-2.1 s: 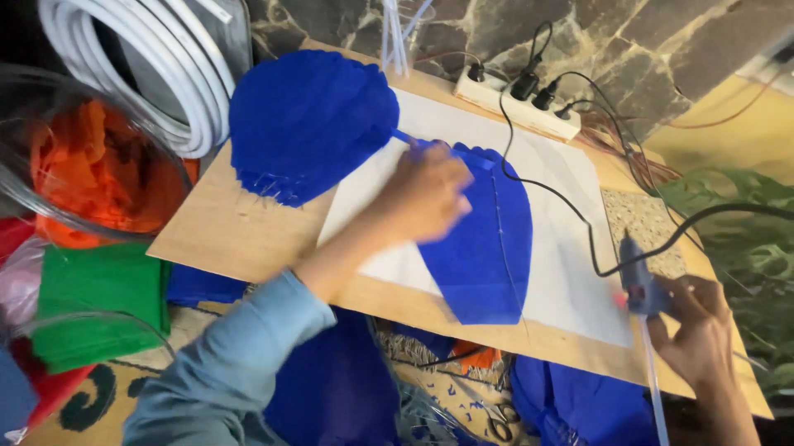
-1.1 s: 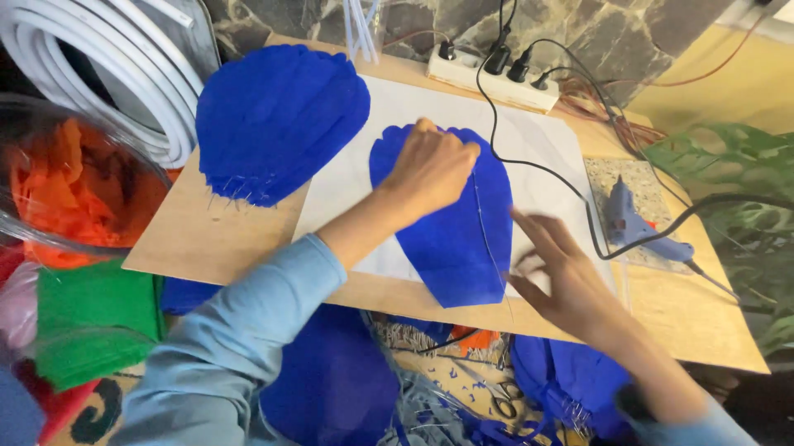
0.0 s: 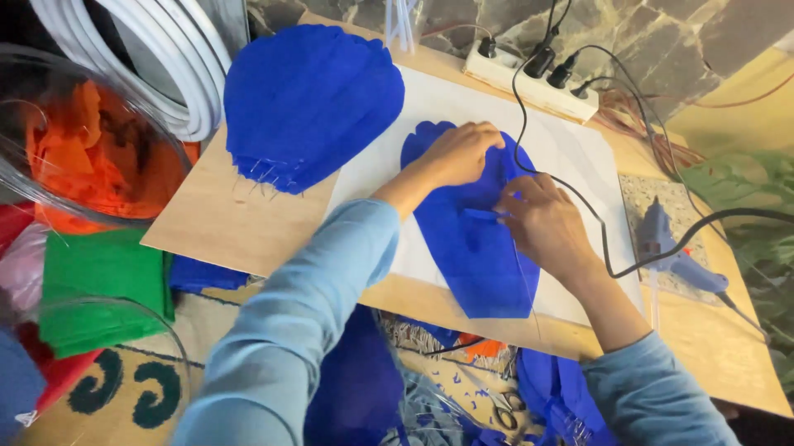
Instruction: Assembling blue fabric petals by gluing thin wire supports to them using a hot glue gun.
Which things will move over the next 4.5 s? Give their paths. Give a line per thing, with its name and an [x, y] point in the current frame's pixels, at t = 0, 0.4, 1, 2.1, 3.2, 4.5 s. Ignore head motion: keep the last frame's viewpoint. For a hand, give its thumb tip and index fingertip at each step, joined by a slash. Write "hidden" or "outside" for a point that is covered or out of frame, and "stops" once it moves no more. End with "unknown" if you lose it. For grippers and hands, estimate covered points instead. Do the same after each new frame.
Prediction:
narrow blue fabric strip: [499, 208] [508, 199] [513, 211] [510, 216] [507, 209] [504, 190]
left hand: [479, 150]/[503, 149] [486, 156]/[510, 145] [492, 158]/[506, 155] [519, 216]/[502, 150] [503, 138]/[503, 137] [509, 191]/[513, 186]
right hand: [508, 217]/[504, 208] [542, 188]/[539, 187] [519, 218]/[516, 218] [515, 239]/[513, 235] [515, 241]/[509, 231] [554, 326]/[546, 299]

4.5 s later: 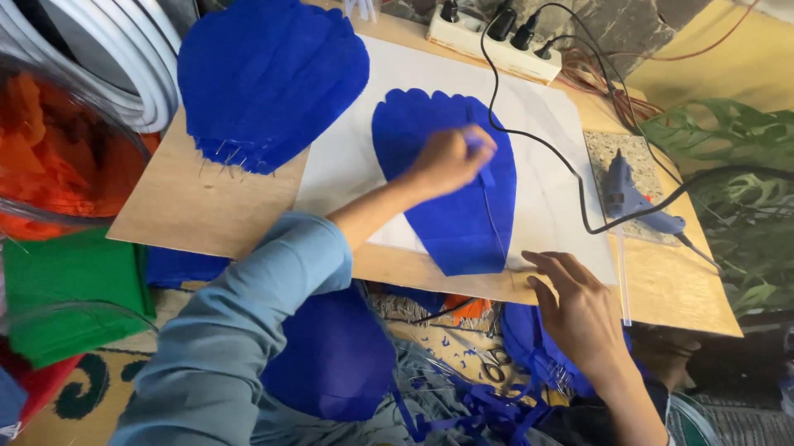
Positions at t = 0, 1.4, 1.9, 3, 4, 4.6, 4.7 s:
left hand: [484, 154]/[488, 149] [467, 233]/[489, 223] [466, 232]/[487, 224] [473, 226]/[485, 216] [500, 231]/[485, 220] [498, 208]/[490, 199] [502, 214]/[489, 199]
right hand: [535, 279]/[525, 254] [498, 282]/[494, 271] [494, 287]/[491, 274] [501, 281]/[492, 267] [491, 288]/[492, 276] [656, 253]/[670, 229] [657, 239]/[671, 214]

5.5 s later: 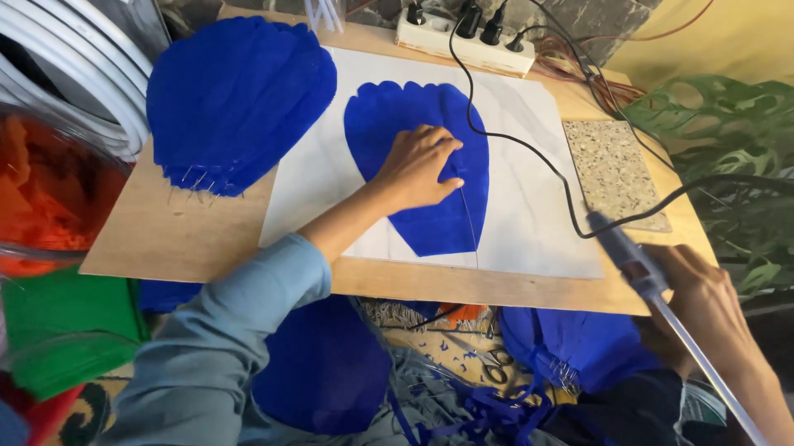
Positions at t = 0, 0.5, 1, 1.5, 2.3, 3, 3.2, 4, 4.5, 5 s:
blue hot glue gun: [630, 260] [539, 238] [512, 193] [509, 192] [509, 194] [521, 203] [532, 205] [518, 204] stops
narrow blue fabric strip: [457, 155] [449, 145] [449, 156] [448, 154] [446, 149] [442, 133] stops
left hand: [461, 182]/[460, 146] [453, 151]/[450, 157] [446, 153]/[444, 162] [444, 156]/[442, 166] [439, 159]/[440, 169] [429, 165]/[441, 176] [469, 200]/[444, 167] [474, 227]/[456, 159] [473, 228]/[453, 164] [473, 228]/[451, 167]
right hand: [657, 316]/[636, 255] [537, 257]/[544, 244] [504, 212]/[516, 192] [502, 211]/[513, 187] [503, 211]/[513, 188] [515, 222]/[527, 205] [525, 226]/[541, 206] [513, 225]/[526, 206] [508, 223]/[523, 198] [508, 222]/[522, 194]

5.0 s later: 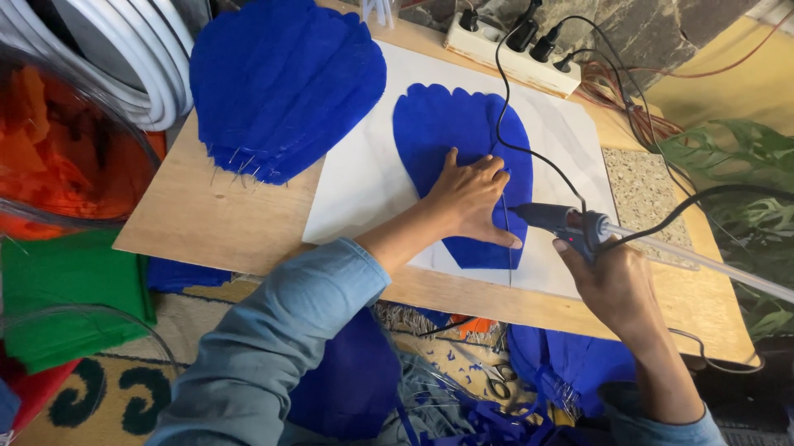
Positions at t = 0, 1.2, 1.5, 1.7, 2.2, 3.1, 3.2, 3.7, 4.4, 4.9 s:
blue hot glue gun: [569, 224] [567, 227] [570, 227] [569, 226] [568, 224] [581, 246] [579, 246] [573, 243] [571, 244] [574, 275]
right hand: [561, 246]/[573, 218] [559, 247]/[572, 226] [560, 250]/[574, 225] [558, 249]/[573, 228] [559, 248]/[572, 227] [574, 264]/[586, 250] [571, 265]/[582, 248] [567, 264]/[580, 244] [566, 267]/[579, 248] [581, 305]/[582, 283]

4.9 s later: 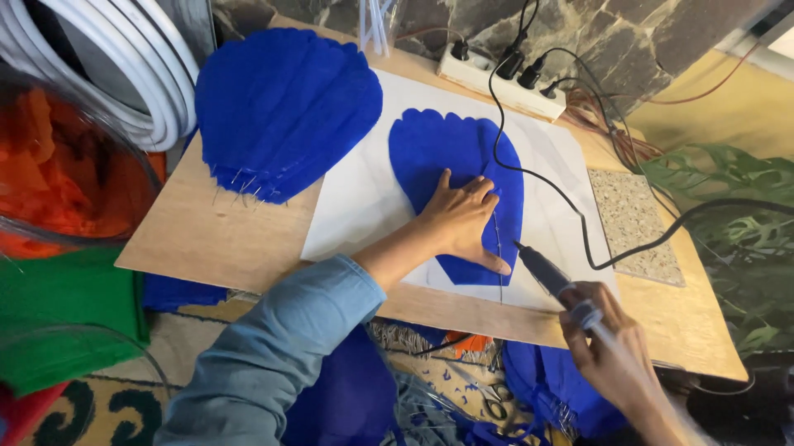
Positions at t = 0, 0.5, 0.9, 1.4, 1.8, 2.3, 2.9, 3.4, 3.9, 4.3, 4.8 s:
blue hot glue gun: [564, 291] [612, 291] [632, 251] [638, 258] stops
narrow blue fabric strip: [484, 164] [484, 164] [484, 164] [484, 164] [496, 179] [500, 206] [500, 209] [498, 211] [499, 214] [496, 215] [498, 199]
left hand: [509, 274]/[493, 196] [510, 275]/[498, 193] [510, 274]/[501, 190] [511, 275]/[502, 200] [510, 276]/[509, 185] [511, 277]/[510, 156] [516, 272]/[497, 197] [513, 272]/[498, 197] [511, 276]/[501, 202] [507, 275]/[502, 201] [505, 273]/[504, 227]
right hand: [573, 321]/[572, 299] [627, 328]/[631, 294] [643, 288]/[654, 250] [527, 237]/[520, 205] [498, 202]/[500, 176] [508, 223]/[517, 208] [511, 228]/[510, 222] [508, 241]/[503, 239] [512, 252]/[505, 246] [509, 259]/[502, 252] [510, 259]/[504, 255]

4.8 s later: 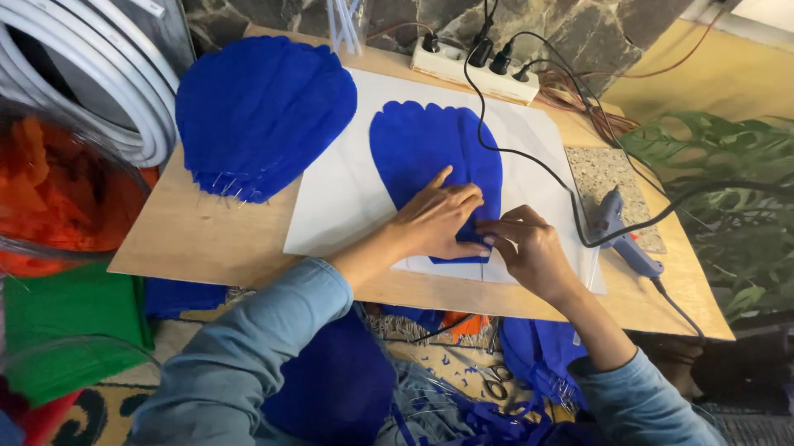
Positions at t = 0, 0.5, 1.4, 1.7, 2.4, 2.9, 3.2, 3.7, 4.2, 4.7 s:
blue hot glue gun: [615, 232] [615, 232] [615, 232] [615, 232] [615, 232] [615, 232] [615, 232] [613, 232] [612, 275] [550, 270]
narrow blue fabric strip: [474, 183] [471, 184] [470, 189] [470, 189] [470, 189] [470, 189] [470, 189] [470, 189] [477, 207] [473, 200]
left hand: [483, 253]/[480, 209] [480, 264]/[482, 211] [486, 232]/[483, 228] [486, 231]/[480, 228] [483, 231]/[479, 227] [480, 232]/[481, 228] [484, 234]/[480, 229] [486, 225]/[465, 232] [482, 222]/[463, 230] [477, 231]/[475, 226]
right hand: [485, 238]/[479, 235] [485, 241]/[478, 234] [508, 245]/[500, 239] [472, 285]/[487, 262] [484, 281]/[484, 268] [483, 282]/[477, 269] [471, 289]/[473, 269] [623, 263]/[634, 243] [599, 292]/[611, 279] [545, 288]/[559, 270]

